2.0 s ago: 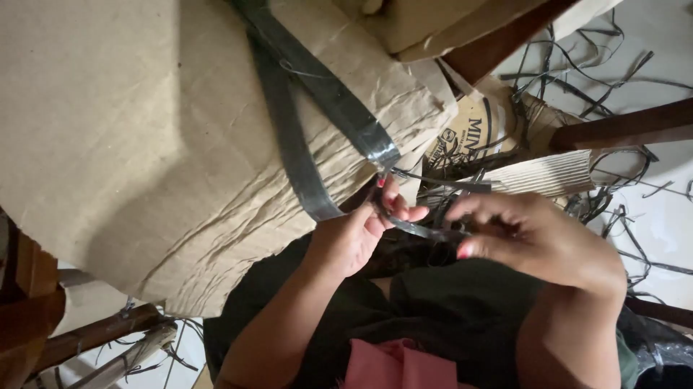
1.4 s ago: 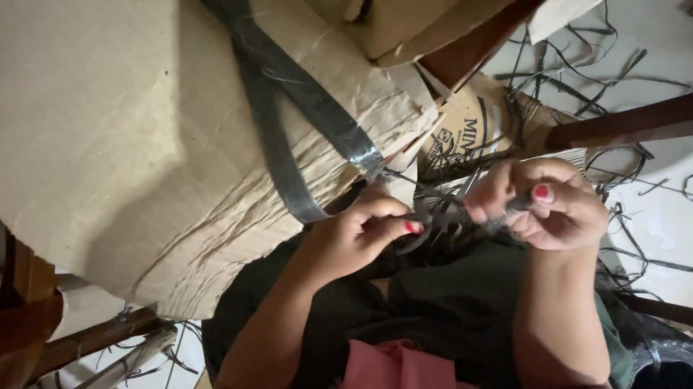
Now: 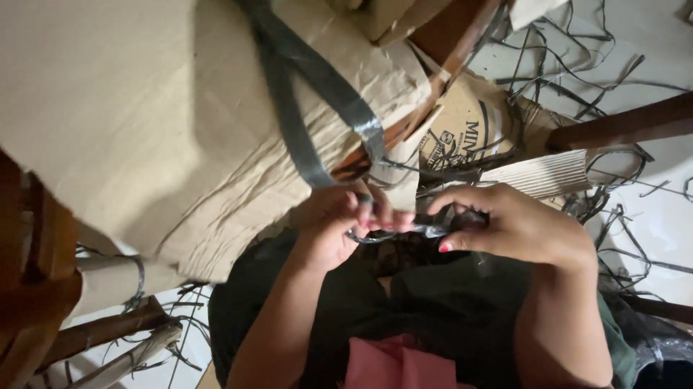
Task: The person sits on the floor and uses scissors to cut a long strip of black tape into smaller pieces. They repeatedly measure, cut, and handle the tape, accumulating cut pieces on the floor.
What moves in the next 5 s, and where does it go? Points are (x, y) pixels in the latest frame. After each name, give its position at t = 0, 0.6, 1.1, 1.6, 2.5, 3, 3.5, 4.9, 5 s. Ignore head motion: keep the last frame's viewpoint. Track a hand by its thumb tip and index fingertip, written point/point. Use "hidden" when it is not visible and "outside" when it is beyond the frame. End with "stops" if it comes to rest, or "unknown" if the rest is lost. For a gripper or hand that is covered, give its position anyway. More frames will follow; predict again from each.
black plastic tape strip: (422, 229) (429, 243) (394, 236) (418, 228) (440, 198) (426, 192) (398, 201) (432, 238) (428, 242)
left hand: (360, 207)/(365, 229) (381, 242)/(365, 260) (347, 196)/(341, 218) (379, 219)/(371, 236) (398, 216)/(403, 213) (378, 213)/(382, 196) (354, 221)/(353, 218) (429, 241)/(432, 222) (418, 237)/(423, 229)
right hand: (444, 251)/(426, 217) (537, 238)/(515, 252) (429, 225)/(429, 230) (482, 200)/(492, 213) (475, 176)/(494, 145) (512, 173)/(506, 166) (470, 195)/(465, 187) (426, 227)/(417, 229) (428, 234)/(414, 214)

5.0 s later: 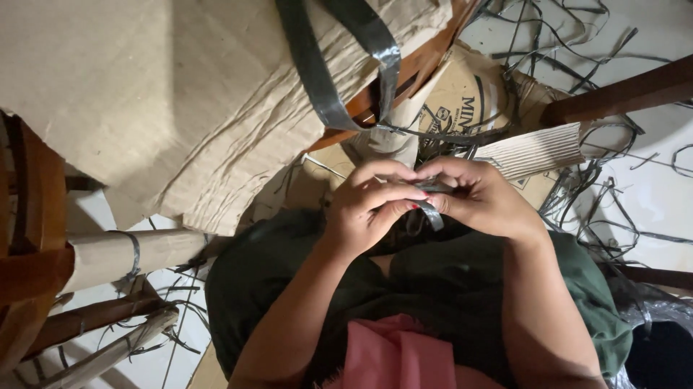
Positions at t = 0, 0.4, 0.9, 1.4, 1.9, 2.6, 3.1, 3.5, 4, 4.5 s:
black plastic tape strip: (429, 205) (419, 199) (428, 182) (425, 177) (418, 213) (440, 185) (409, 172) (406, 174) (390, 161) (422, 160)
black-handled scissors: hidden hidden hidden hidden hidden hidden hidden hidden (441, 212) (432, 188)
left hand: (419, 200)/(425, 191) (423, 227)/(425, 226) (404, 233)/(408, 236) (387, 210)/(386, 198) (387, 245)/(385, 244) (393, 204)/(419, 164) (363, 199)/(372, 196) (368, 209)/(388, 198) (359, 201)/(377, 186) (430, 181)/(413, 192)
right hand: (428, 199)/(413, 180) (430, 169)/(427, 189) (458, 138)/(451, 162) (515, 109)/(503, 138) (466, 115)/(466, 144) (456, 156)/(459, 151) (429, 232)/(435, 235) (425, 211)/(434, 211) (442, 185)/(436, 200) (416, 197)/(428, 200)

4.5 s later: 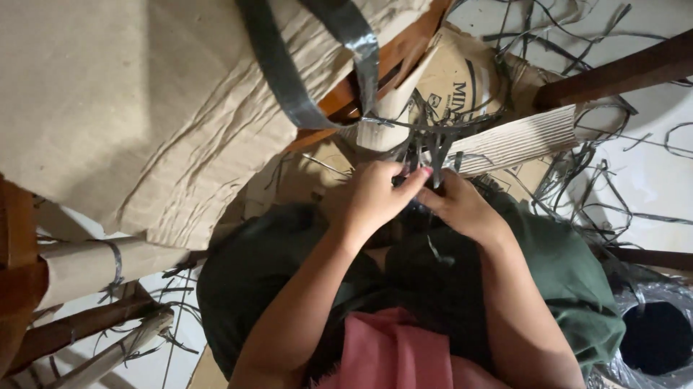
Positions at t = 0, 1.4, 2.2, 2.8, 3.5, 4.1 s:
black plastic tape strip: (416, 151) (414, 158) (356, 185) (371, 206) (377, 208) (380, 204)
black-handled scissors: (427, 178) (435, 155) (454, 219) (436, 229) (418, 233) (410, 239)
left hand: (425, 173)/(407, 184) (421, 175)/(409, 191) (355, 239)/(383, 158) (369, 246)/(403, 173) (374, 248)/(413, 174) (375, 245)/(412, 174)
right hand: (411, 189)/(423, 191) (410, 185)/(402, 186) (492, 272)/(471, 251) (473, 271)/(434, 237) (477, 269)/(440, 261) (476, 312)/(430, 275)

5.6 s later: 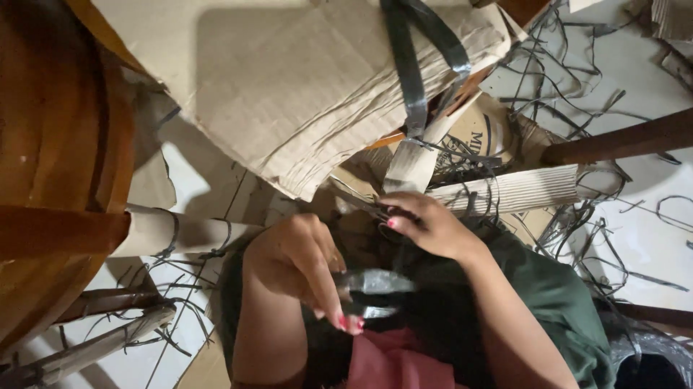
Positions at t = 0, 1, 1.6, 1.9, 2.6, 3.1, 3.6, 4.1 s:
black plastic tape strip: (374, 285) (448, 186) (474, 182) (488, 193) (476, 183) (447, 166) (412, 150) (421, 151)
black-handled scissors: (379, 212) (387, 223) stops
left hand: (317, 310)/(340, 312) (374, 206)/(384, 219) (388, 208)/(393, 221) (376, 207)/(385, 222) (448, 218)/(451, 161) (372, 174)/(388, 192) (349, 151)/(350, 157) (341, 149)/(334, 151)
right hand: (389, 220)/(378, 201) (541, 163)/(514, 187) (596, 161)/(543, 167) (679, 170)/(606, 188) (511, 183)/(490, 189) (529, 152)/(512, 185) (450, 164)/(454, 192) (467, 169)/(454, 186)

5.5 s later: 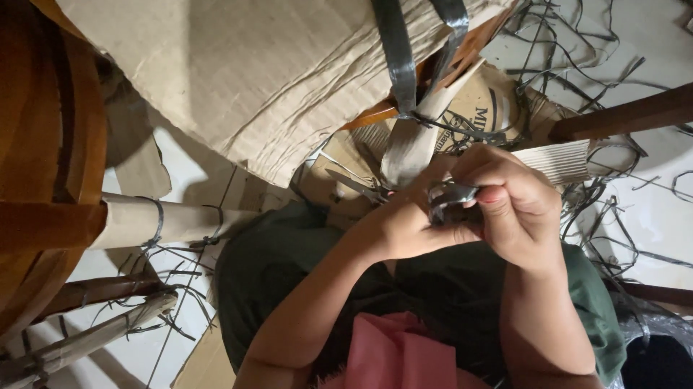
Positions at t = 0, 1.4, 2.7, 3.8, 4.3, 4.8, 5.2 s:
black plastic tape strip: (453, 198) (453, 139) (401, 172) (386, 153) (426, 180) (397, 159) (382, 145)
black-handled scissors: (371, 192) (371, 192) (371, 192) (450, 218) (449, 203) (499, 233) (406, 228)
left hand: (480, 233)/(476, 180) (359, 123)/(356, 156) (377, 186)/(381, 203) (360, 172)/(367, 150) (403, 186)/(415, 187) (377, 163)/(392, 166) (369, 154)/(373, 165)
right hand: (489, 198)/(465, 196) (562, 151)/(534, 171) (428, 169)/(418, 174) (484, 268)/(444, 224) (517, 259)/(427, 219) (549, 263)/(491, 245) (420, 252)/(428, 230)

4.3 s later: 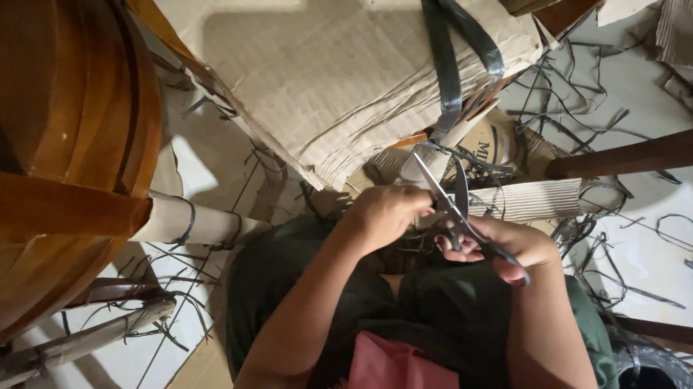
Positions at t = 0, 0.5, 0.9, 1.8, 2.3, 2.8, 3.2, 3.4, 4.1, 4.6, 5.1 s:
black plastic tape strip: (435, 202) (408, 181) (399, 167) (384, 186) (419, 174) (424, 178) (410, 181) (419, 196) (459, 162) (455, 182) (440, 172)
black-handled scissors: (461, 221) (506, 251) (409, 248) (391, 244) stops
left hand: (413, 206)/(425, 208) (390, 183)/(403, 187) (389, 173)/(388, 184) (363, 172)/(360, 168) (380, 182)/(378, 188) (412, 190)/(415, 189) (406, 180)/(409, 173) (398, 184)/(403, 189) (387, 162)/(375, 169) (389, 158)/(375, 170) (386, 178)/(386, 184)
right hand: (520, 277)/(435, 238) (551, 281)/(495, 265) (423, 272)/(430, 252) (427, 182)/(427, 186) (459, 169)/(466, 170) (407, 207)/(419, 197) (422, 195)/(417, 196) (471, 198)/(471, 200) (464, 136)/(457, 131) (450, 150)/(447, 154) (441, 169)/(440, 162)

